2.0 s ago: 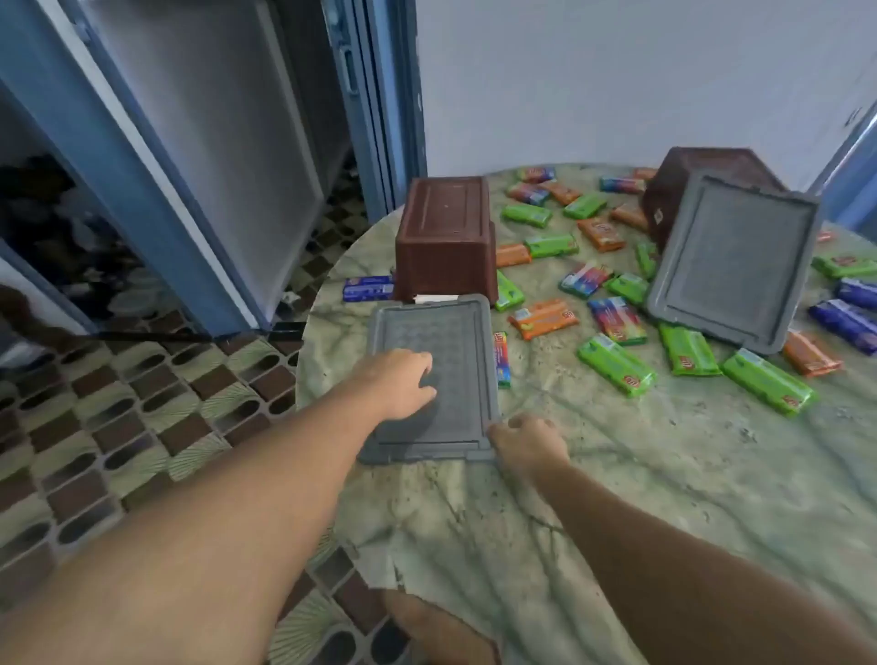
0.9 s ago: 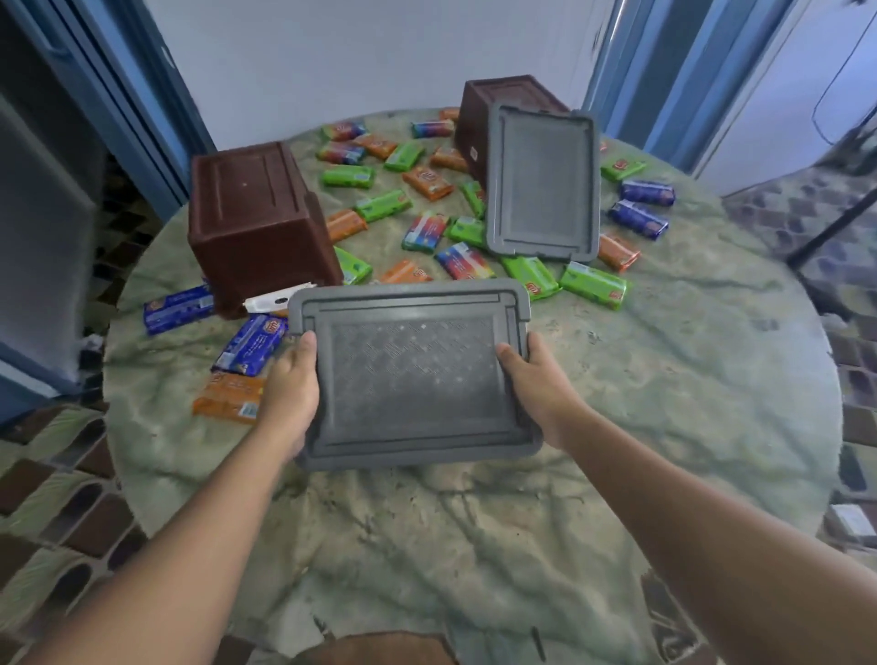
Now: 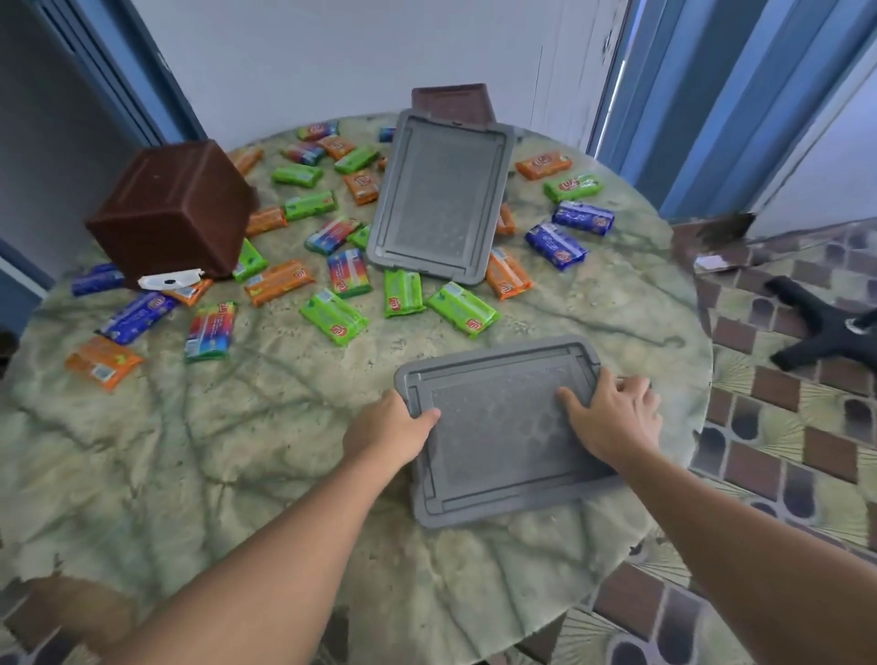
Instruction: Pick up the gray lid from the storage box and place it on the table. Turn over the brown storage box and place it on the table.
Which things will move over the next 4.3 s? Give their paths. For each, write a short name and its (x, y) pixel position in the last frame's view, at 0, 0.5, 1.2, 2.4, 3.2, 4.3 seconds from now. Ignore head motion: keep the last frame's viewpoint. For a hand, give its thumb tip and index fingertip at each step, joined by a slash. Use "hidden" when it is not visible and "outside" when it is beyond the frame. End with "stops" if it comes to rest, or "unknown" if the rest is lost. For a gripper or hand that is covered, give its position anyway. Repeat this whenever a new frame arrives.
gray lid with diamond pattern: (510, 431) (536, 412) stops
brown storage box: (174, 214) (174, 214) (174, 214) (168, 216) (98, 169) (166, 341)
left hand: (435, 406)/(398, 412) (357, 384)/(337, 409) outside (154, 150)/(161, 141) outside/(19, 109) (4, 316)/(32, 279)
right hand: (563, 385)/(603, 374) (500, 371)/(529, 342) (176, 291)/(183, 291) (128, 227)/(118, 211) (167, 218)/(124, 216) (269, 315)/(261, 312)

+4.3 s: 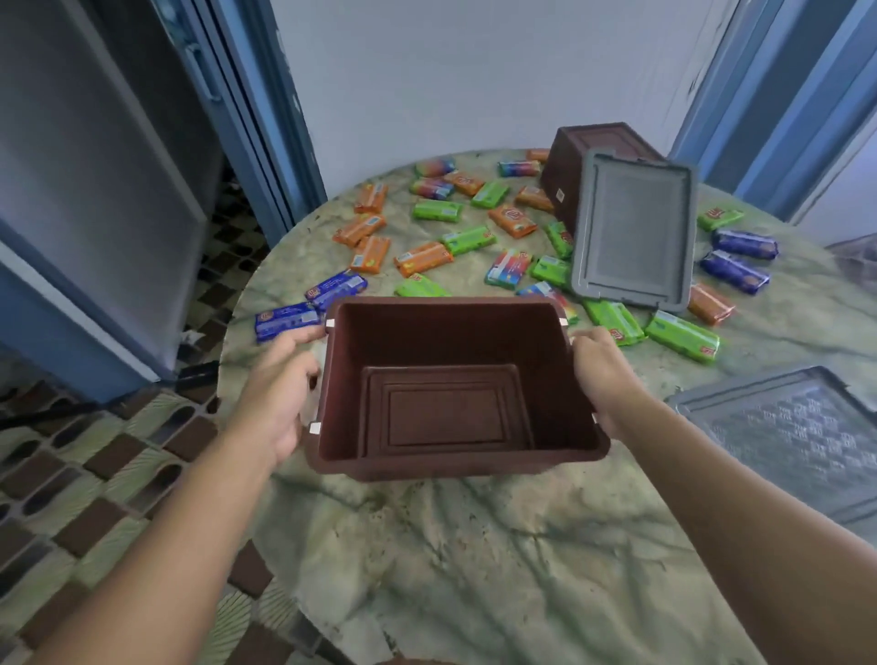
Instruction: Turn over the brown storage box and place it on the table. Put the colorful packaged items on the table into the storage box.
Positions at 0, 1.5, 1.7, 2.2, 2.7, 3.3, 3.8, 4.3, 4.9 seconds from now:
brown storage box: (452, 388) (516, 476) (513, 479) (524, 479) stops
rainbow-colored packet: (438, 369) (438, 369) (438, 369) (438, 369) (445, 373) (445, 332) (446, 383) (493, 486) (484, 489)
green packet: (553, 345) (553, 345) (553, 345) (550, 348) (548, 351) (501, 317) (526, 375) (528, 474) (519, 471)
left hand: (314, 374)/(331, 332) (410, 408)/(391, 407) (410, 408)/(394, 410) (450, 348)/(438, 362) (459, 365)/(429, 358) (466, 339)/(406, 317) (468, 425)/(426, 356) (495, 524)/(479, 458) (483, 511)/(477, 485)
right hand: (581, 354)/(562, 351) (534, 389)/(530, 350) (535, 387)/(537, 365) (509, 329)/(512, 340) (536, 368)/(542, 319) (496, 352)/(513, 299) (523, 422)/(538, 352) (554, 504)/(523, 440) (550, 476)/(518, 442)

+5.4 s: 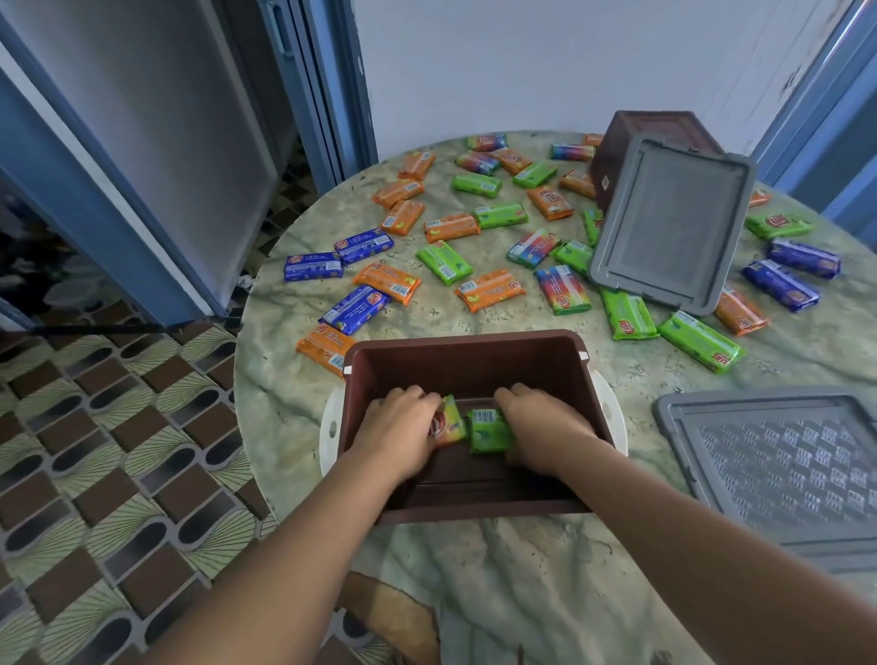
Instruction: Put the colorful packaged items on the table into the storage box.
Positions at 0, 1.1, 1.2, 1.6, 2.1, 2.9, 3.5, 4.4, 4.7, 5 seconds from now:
brown storage box: (470, 426) (470, 426) (470, 426) (470, 426) (470, 426) (470, 426) (470, 426) (450, 441) (432, 444) (430, 443)
rainbow-colored packet: (445, 421) (451, 421) (453, 424) (441, 429) (449, 425) (446, 410) (438, 412) (382, 435) stops
green packet: (489, 429) (488, 412) (489, 415) (490, 412) (488, 415) (506, 435) (485, 409) (456, 418) stops
left hand: (436, 428)/(439, 402) (455, 438)/(438, 400) (461, 440)/(441, 409) (410, 416)/(403, 381) (433, 445)/(437, 403) (429, 413)/(445, 400) (433, 426)/(444, 400) (374, 377)/(362, 356) (361, 383)/(351, 361) (350, 343)/(348, 343)
right hand: (512, 454)/(501, 400) (503, 439)/(494, 396) (505, 439)/(494, 398) (508, 438)/(497, 387) (499, 443)/(502, 393) (527, 441)/(492, 409) (492, 425)/(501, 380) (457, 358)/(451, 339) (443, 364)/(437, 342) (415, 331)/(418, 334)

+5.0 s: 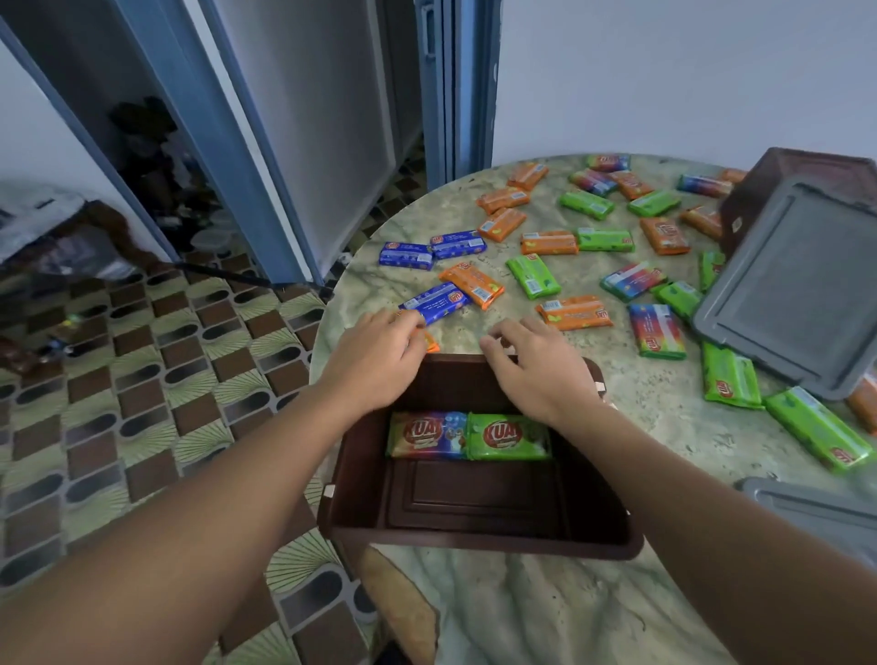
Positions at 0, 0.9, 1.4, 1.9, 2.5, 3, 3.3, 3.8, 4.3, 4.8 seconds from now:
orange packet: (429, 343) (390, 306) (385, 265) (415, 333) (450, 507) (441, 484) (437, 477) (443, 485) stops
blue packet: (434, 302) (428, 305) (446, 298) (503, 332) (495, 479) (495, 480) (494, 479) (494, 481) (494, 474) (498, 475)
left hand: (421, 334)/(419, 334) (397, 360)/(424, 323) (416, 329)/(403, 299) (434, 373)/(415, 320) (441, 516)/(445, 468) (446, 464)/(463, 455) (444, 469)/(451, 443) (444, 515)/(452, 461) (452, 496)/(455, 459) (452, 502)/(455, 458)
right hand: (485, 337)/(487, 341) (449, 329)/(428, 293) (442, 329)/(463, 287) (487, 369)/(525, 326) (513, 516)/(503, 438) (513, 523)/(506, 440) (509, 521)/(502, 435) (510, 525)/(503, 437) (500, 494)/(505, 466) (510, 489)/(507, 440)

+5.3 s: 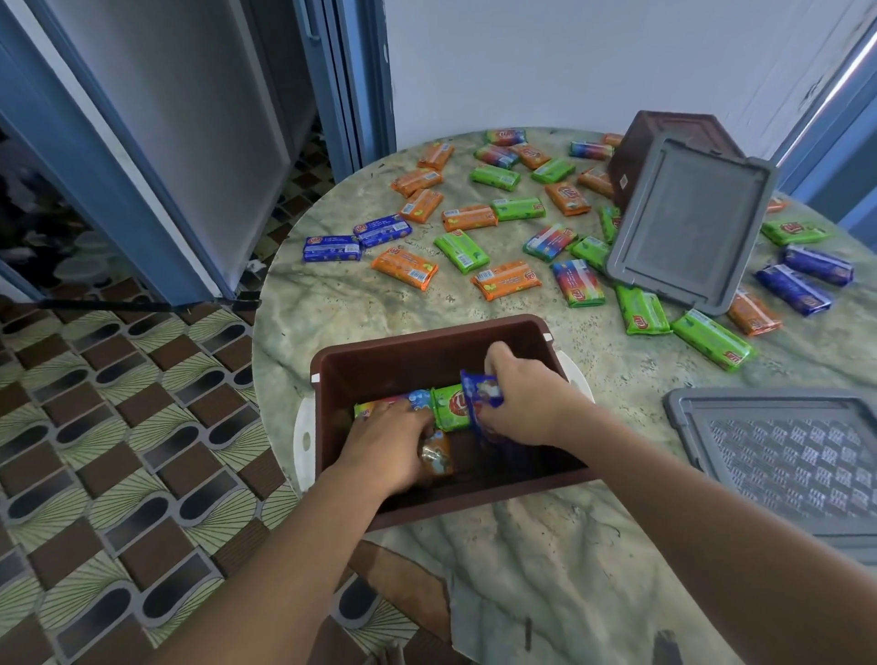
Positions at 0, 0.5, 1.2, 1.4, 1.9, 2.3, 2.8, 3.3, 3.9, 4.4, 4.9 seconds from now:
brown storage box: (443, 420) (443, 420) (452, 425) (453, 425) (442, 412) (401, 363) (366, 315) (357, 311) stops
orange packet: (433, 455) (434, 455) (342, 350) stops
blue packet: (484, 406) (476, 457) (382, 348) stops
blue packet: (332, 248) (332, 248) (332, 248) (332, 248) (332, 248) (332, 248) (332, 248) (332, 248) (332, 248) (351, 251) (339, 186)
orange packet: (406, 267) (406, 267) (406, 267) (406, 267) (406, 267) (406, 267) (406, 267) (406, 267) (406, 267) (397, 266) (384, 197)
left hand: (435, 471)/(432, 432) (436, 478)/(431, 435) (426, 422)/(405, 367) (376, 392)/(304, 353) (333, 369)/(311, 364) (307, 315)/(291, 310) (298, 260)/(286, 254) (320, 253)/(317, 235) (343, 227)/(338, 224) (343, 261)/(345, 239) (353, 206)/(326, 176)
right hand: (480, 411)/(489, 376) (501, 454)/(475, 407) (492, 356)/(514, 322) (516, 361)/(556, 335) (521, 351)/(523, 343) (484, 320)/(491, 311) (451, 297)/(460, 294) (421, 265)/(451, 240) (377, 224)/(391, 225) (396, 270)/(405, 250) (362, 203)/(399, 188)

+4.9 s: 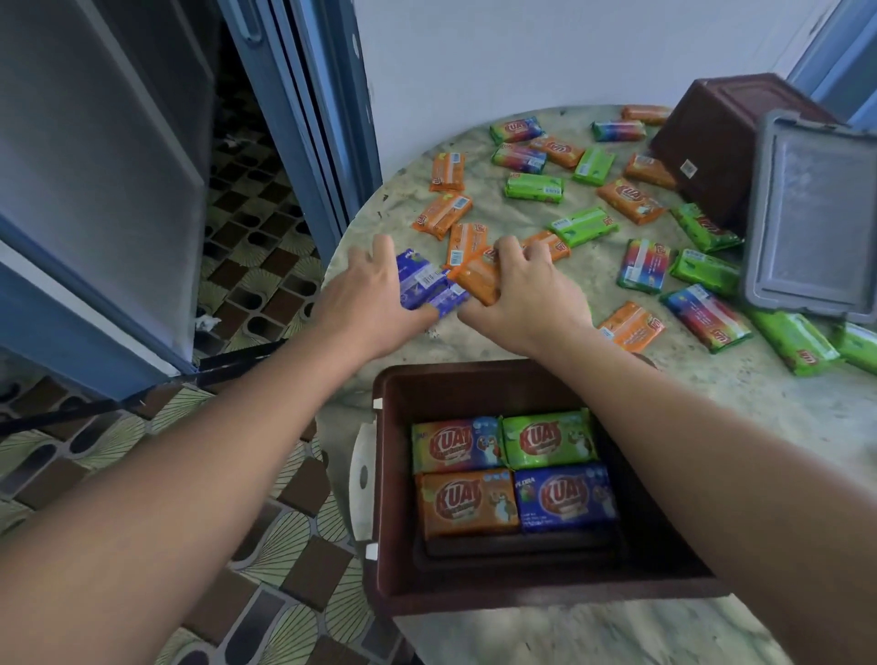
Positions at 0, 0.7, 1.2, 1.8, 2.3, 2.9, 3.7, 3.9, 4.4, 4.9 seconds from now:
brown storage box: (528, 485) (528, 485) (528, 485) (528, 485) (528, 485) (528, 485) (528, 485) (528, 485) (528, 477) (517, 449)
blue packet: (418, 280) (493, 464) (498, 437) (491, 438) (491, 437) (490, 437) (490, 438) (488, 436) (461, 427) (461, 427)
orange packet: (480, 277) (533, 445) (528, 438) (528, 437) (532, 420) (530, 430) (524, 434) (528, 432) (549, 425) (549, 425)
left hand: (448, 306)/(389, 266) (489, 488)/(484, 431) (483, 430)/(484, 427) (489, 466)/(493, 419) (484, 460)/(492, 424) (484, 459)/(494, 423) (480, 455)/(490, 427) (487, 462)/(490, 433) (441, 395)/(403, 373) (438, 363)/(409, 351)
right hand: (463, 300)/(500, 261) (547, 481)/(540, 418) (542, 471)/(526, 405) (543, 470)/(538, 412) (559, 420)/(549, 402) (554, 434)/(533, 401) (531, 452)/(517, 419) (521, 447)/(521, 413) (574, 377)/(569, 348) (572, 360)/(570, 334)

